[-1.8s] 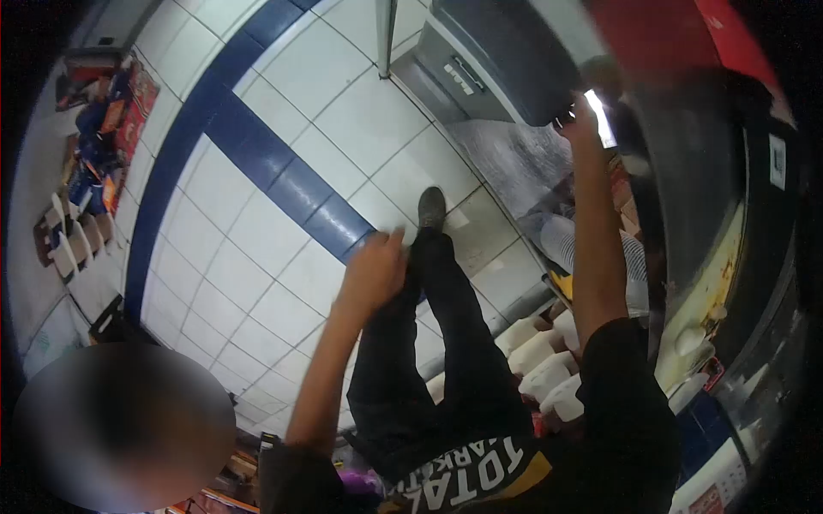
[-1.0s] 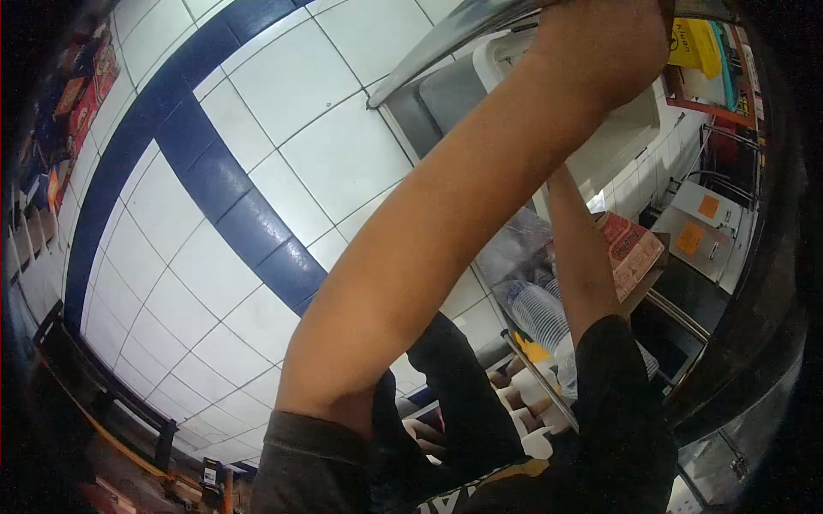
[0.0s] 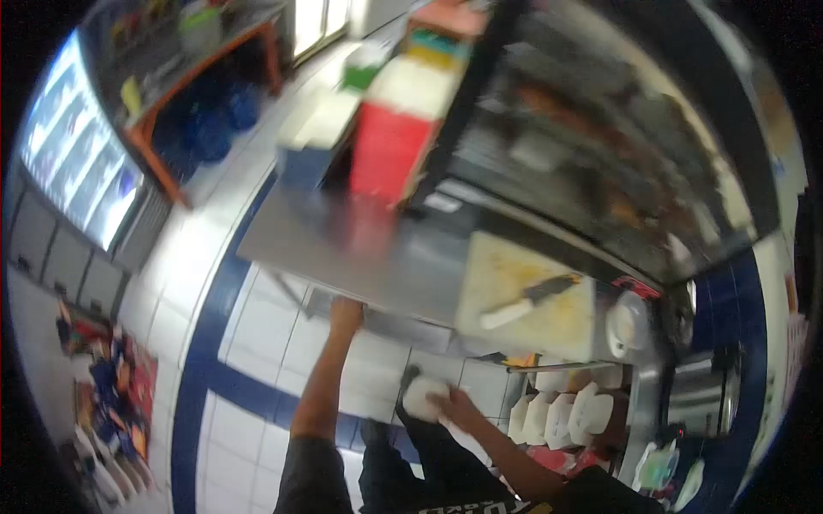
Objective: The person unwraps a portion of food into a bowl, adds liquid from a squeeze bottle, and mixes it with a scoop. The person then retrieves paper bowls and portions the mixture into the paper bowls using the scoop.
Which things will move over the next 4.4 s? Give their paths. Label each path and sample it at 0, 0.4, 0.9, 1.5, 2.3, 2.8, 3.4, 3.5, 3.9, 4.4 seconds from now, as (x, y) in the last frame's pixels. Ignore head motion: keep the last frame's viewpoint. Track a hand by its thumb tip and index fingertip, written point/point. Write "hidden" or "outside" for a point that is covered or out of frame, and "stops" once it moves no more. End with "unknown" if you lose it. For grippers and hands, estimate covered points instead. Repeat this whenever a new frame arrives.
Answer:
white paper food wrapper: (424, 398) (563, 494) outside (686, 494) (692, 474) (678, 501) (629, 476) (633, 480) (685, 496) (692, 476)
crumpled white paper wrapper: hidden hidden (650, 463) (650, 463) (650, 463) (650, 463) (650, 463) (648, 483) (702, 486) hidden
left hand: (365, 305)/(362, 298) (550, 484)/(545, 473) (647, 507)/(632, 513) (678, 501)/(688, 490) (683, 455)/(685, 450) (676, 454)/(672, 447) (676, 451)/(675, 449) (678, 444)/(677, 442) (688, 453)/(698, 443) (701, 460)/(703, 458)
right hand: (431, 394)/(429, 389) (592, 500)/(580, 488) outside (686, 500)/(683, 501) (709, 478)/(706, 478) (686, 513)/outside (635, 487)/(632, 493) (639, 489)/(635, 495) (688, 497)/(686, 500) (708, 470)/(708, 474)

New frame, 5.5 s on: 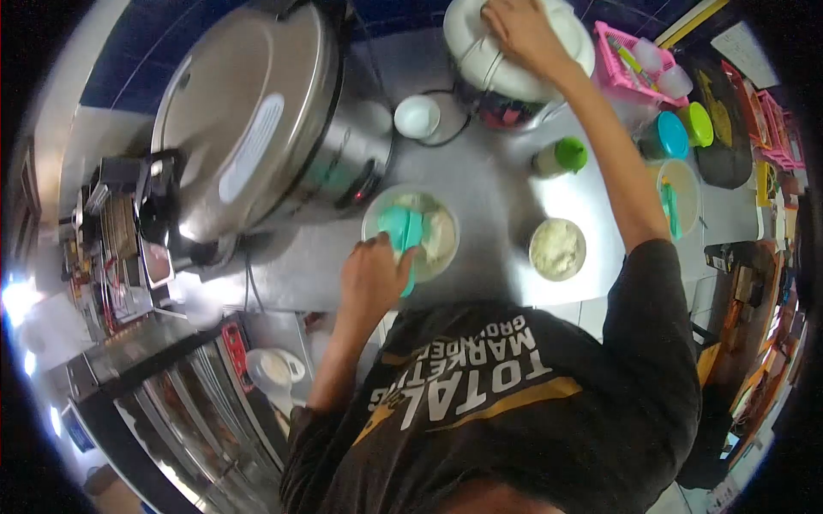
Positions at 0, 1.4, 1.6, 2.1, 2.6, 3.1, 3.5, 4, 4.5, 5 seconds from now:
portion of white rice: (438, 236) (428, 250) (430, 239) (427, 237) (417, 255) stops
teal plastic scoop: (401, 234) (408, 254) (416, 250) (410, 258) (417, 241) (389, 231) (366, 252) (361, 256) (343, 251) (367, 248)
squeeze bottle with green cap: (559, 158) (559, 158) (559, 158) (559, 158) (559, 158) (558, 162) (513, 181) (426, 237) (404, 237) (439, 234)
left hand: (409, 251)/(391, 247) (386, 263)/(387, 240) (399, 257)/(396, 237) (396, 255)/(379, 254) (398, 245)/(388, 242) (370, 248)/(354, 253) (348, 274)/(337, 275) (345, 278)/(334, 281) (330, 275)/(322, 280) (350, 269)/(342, 273)
right hand: (487, 21)/(492, 17) (446, 238)/(450, 220) (444, 239)/(449, 220) (448, 240)/(446, 220) (444, 242)/(451, 224) (568, 174)/(543, 158) (516, 191)/(524, 165) (418, 263)/(434, 207) (401, 262)/(411, 213) (430, 251)/(458, 206)

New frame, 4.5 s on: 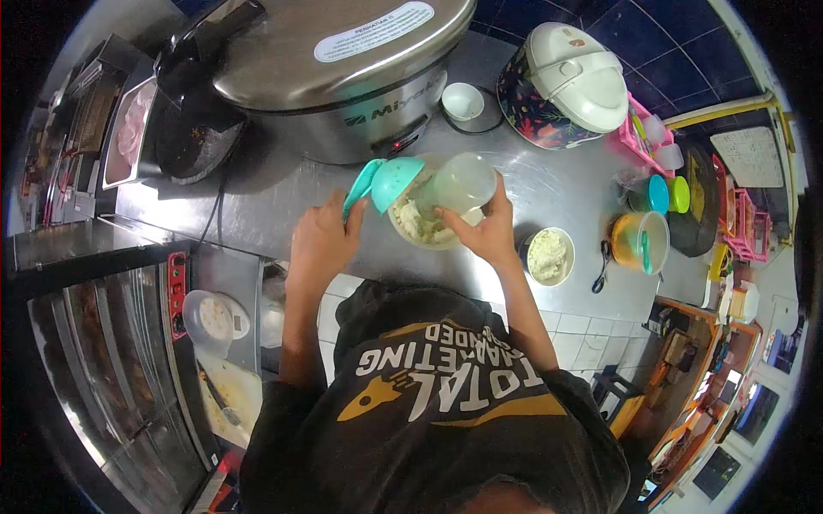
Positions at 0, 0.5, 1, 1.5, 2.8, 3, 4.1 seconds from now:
portion of white rice: (419, 222) (419, 222) (419, 222) (441, 223) (435, 220) (439, 213) (441, 227)
translucent plastic mixing bowl: (430, 206) (430, 206) (430, 206) (446, 200) (438, 196) (437, 200) (438, 211)
teal plastic scoop: (387, 182) (415, 187) (435, 187) (463, 192) (466, 204) (449, 205) (455, 194)
squeeze bottle with green cap: (459, 188) (494, 195) (532, 180) (550, 176) stops
left hand: (361, 204)/(343, 210) (388, 204)/(370, 207) (400, 209)/(393, 191) (428, 193)/(432, 179) (428, 195)/(429, 189) (420, 195)/(423, 186) (419, 201)/(416, 193)
right hand: (445, 212)/(470, 168) (477, 209)/(515, 176) (553, 177)/(522, 173) (486, 213)/(495, 195) (482, 215)/(491, 196) stops

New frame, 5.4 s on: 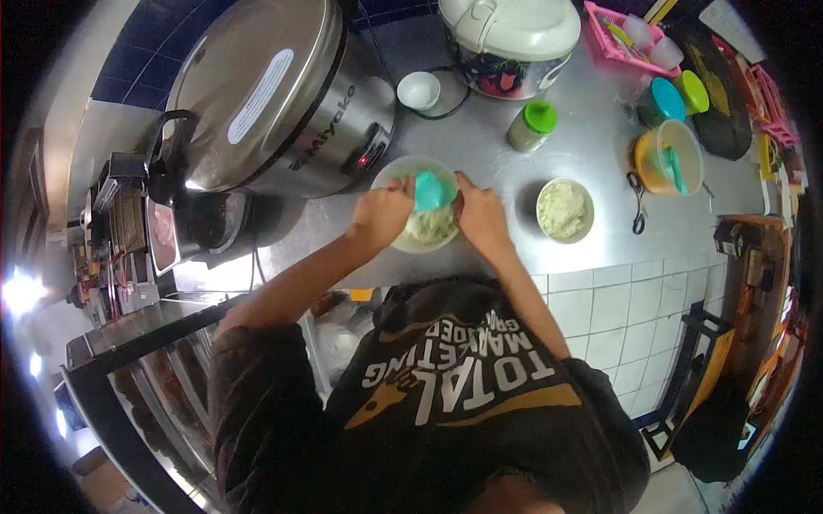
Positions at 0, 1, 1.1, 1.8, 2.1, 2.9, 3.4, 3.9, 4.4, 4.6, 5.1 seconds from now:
portion of white rice: (428, 224) (425, 206) (422, 220) (422, 196) (422, 196) (422, 196) (422, 196) (426, 209) (425, 223) (415, 201) (408, 207)
translucent plastic mixing bowl: (418, 204) (413, 209) (412, 208) (412, 206) (412, 206) (412, 206) (412, 206) (412, 206) (412, 207) (410, 205) (398, 215)
teal plastic scoop: (431, 191) (414, 219) (412, 208) (403, 224) (403, 224) (403, 224) (403, 224) (413, 214) (422, 198) (424, 214) (411, 223)
blue and white paper bowl: hidden hidden hidden hidden (69, 417) hidden (421, 323) (498, 228) stops
left hand: (397, 207)/(403, 187) (386, 220)/(389, 209) (385, 221)/(383, 214) (78, 419)/(72, 421) (65, 426)/(60, 418) unknown
right hand: (460, 199)/(457, 179) (454, 200)/(450, 183) (452, 199)/(445, 181) (448, 185)/(462, 161) (425, 238)/(438, 220) (411, 260)/(417, 242) (450, 332)/(452, 315) (524, 238)/(538, 246) (449, 211)/(450, 219) (449, 207)/(448, 211) (435, 210)/(433, 207)

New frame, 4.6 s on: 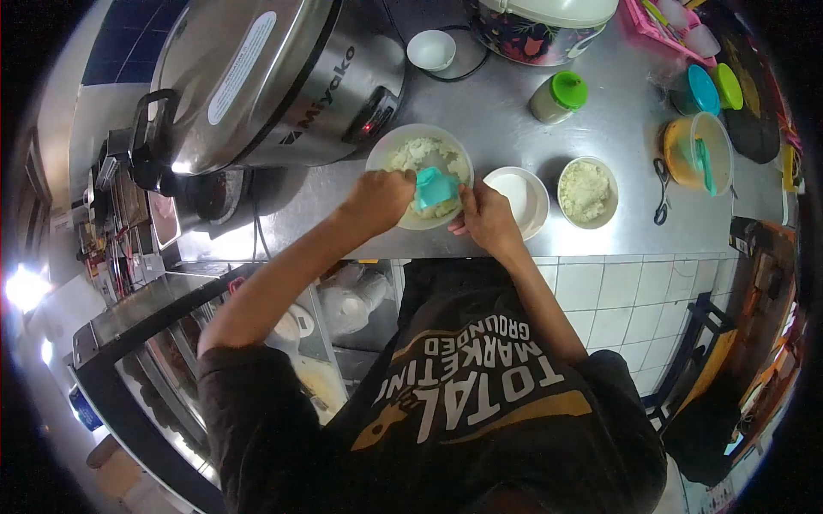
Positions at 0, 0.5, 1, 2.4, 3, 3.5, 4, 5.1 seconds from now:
translucent plastic mixing bowl: (419, 177) (405, 188) (400, 185) (401, 185) (401, 185) (401, 185) (393, 183) (375, 190)
teal plastic scoop: (435, 188) (420, 196) (410, 173) (507, 206) (516, 208) (517, 203) (396, 186) (388, 194)
left hand: (398, 197)/(399, 186) (391, 207)/(388, 206) (391, 203)/(385, 199) (464, 233)/(465, 203) (483, 215)/(476, 210) (482, 211)/(476, 202) (367, 193)/(366, 186) (354, 210)/(351, 213)
right hand: (463, 184)/(461, 185) (446, 186)/(444, 180) (444, 186)/(448, 185) (541, 219)/(548, 226) (544, 224)/(544, 222) (547, 220)/(549, 226) (427, 200)/(443, 185) (416, 199)/(428, 188)

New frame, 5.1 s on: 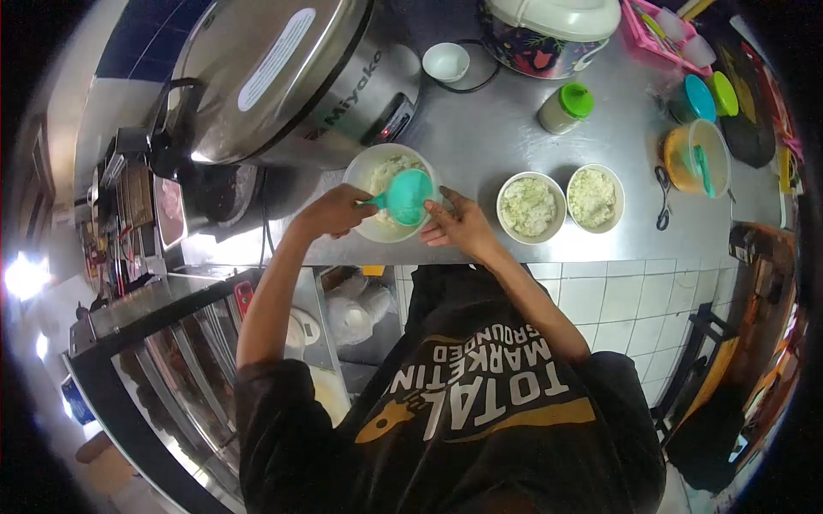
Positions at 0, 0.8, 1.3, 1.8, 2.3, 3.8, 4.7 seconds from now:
teal plastic scoop: (405, 197) (527, 218) (443, 179) (395, 198) stops
stack of white plastic lids: hidden hidden hidden hidden outside (332, 498) (379, 362)
left hand: (371, 211)/(366, 214) (508, 215)/(514, 200) (432, 217)/(430, 186) (372, 294)/(337, 269) (365, 403)/(356, 399) (359, 425)/(375, 407) (391, 297)/(427, 282)
right hand: (433, 202)/(442, 193) (562, 227)/(560, 231) (567, 231)/(569, 240) (384, 253)/(387, 243) outside (394, 410)/(383, 409) (520, 278)/(526, 272)

